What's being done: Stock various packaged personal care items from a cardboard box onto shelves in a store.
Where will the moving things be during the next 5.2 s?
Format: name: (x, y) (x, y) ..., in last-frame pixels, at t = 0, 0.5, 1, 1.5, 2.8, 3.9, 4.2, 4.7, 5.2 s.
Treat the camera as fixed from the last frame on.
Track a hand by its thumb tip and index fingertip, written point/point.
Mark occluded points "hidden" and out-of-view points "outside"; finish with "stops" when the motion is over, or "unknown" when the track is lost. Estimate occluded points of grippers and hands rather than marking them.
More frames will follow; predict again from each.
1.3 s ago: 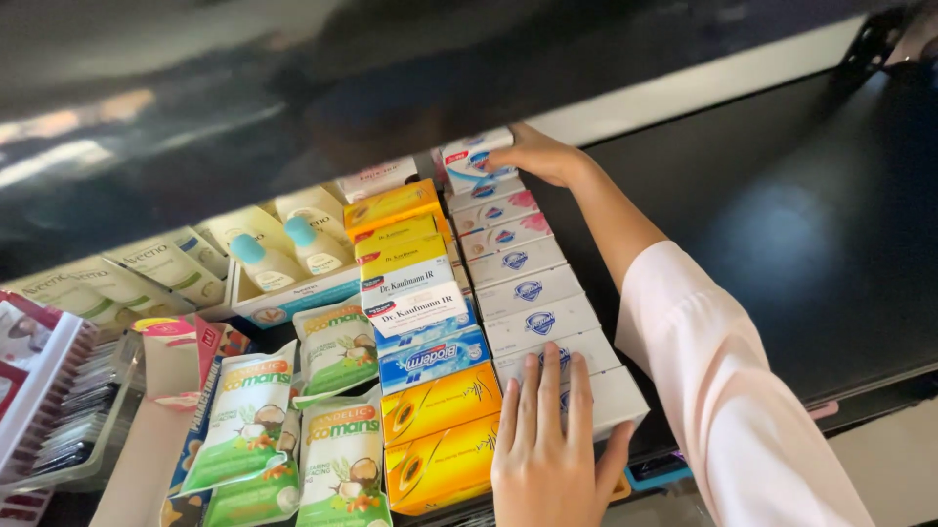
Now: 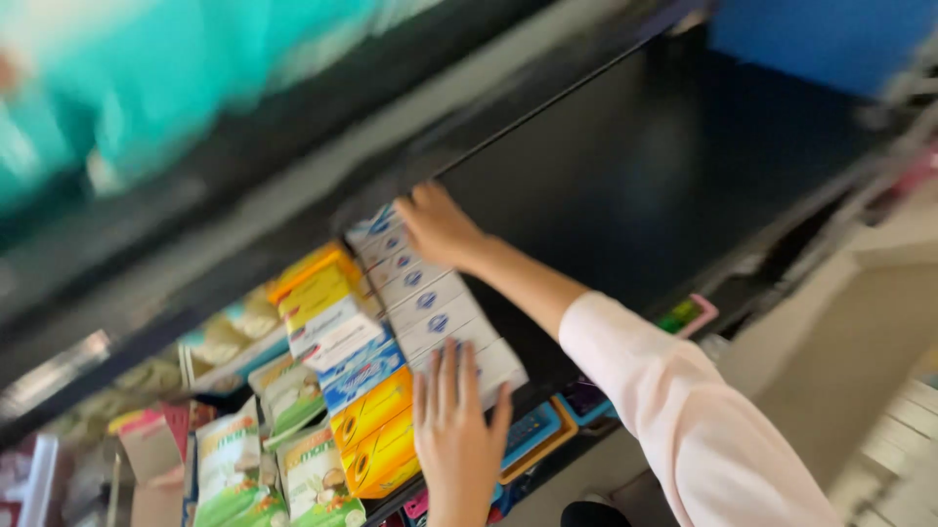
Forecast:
stack of white soap boxes: hidden (822, 423) (822, 423) (822, 423) (795, 404) outside (356, 431) (367, 416) (364, 413)
left hand: (502, 380)/(462, 342) outside/(636, 494) outside (811, 507)/(819, 471) (766, 469)/(759, 453) outside/(328, 495) (387, 452)/(313, 428) (386, 435)/(320, 413) (379, 433)/(312, 414)
right hand: (411, 231)/(400, 204) (688, 433)/(670, 418) outside (785, 482)/(806, 449) (773, 435)/(799, 417) outside/(421, 437) (404, 437)/(386, 368) (401, 412)/(396, 358) (400, 404)/(398, 357)

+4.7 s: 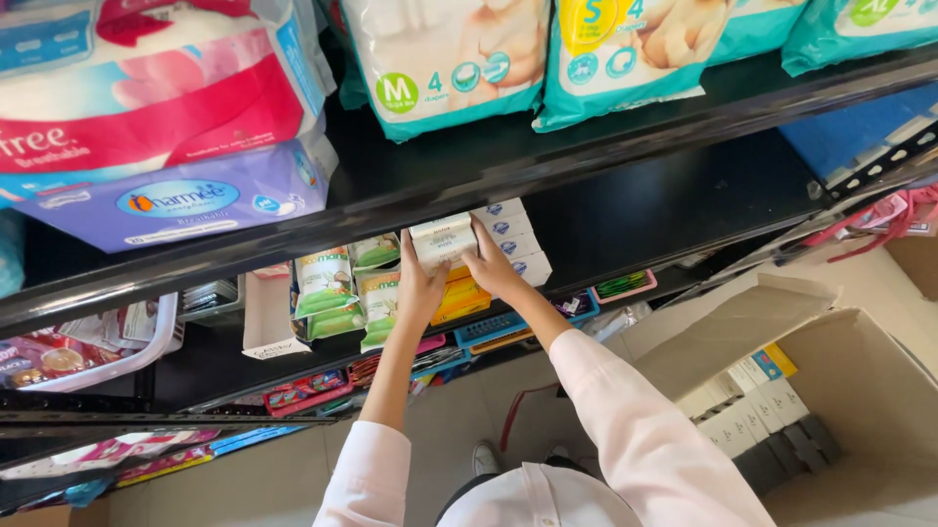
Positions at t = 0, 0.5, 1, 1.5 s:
left hand: (446, 263)/(401, 230) (441, 260)/(394, 228) (450, 274)/(395, 242) (679, 384)/(689, 363)
right hand: (460, 252)/(466, 215) (456, 249)/(461, 218) (479, 262)/(489, 221) (697, 394)/(694, 377)

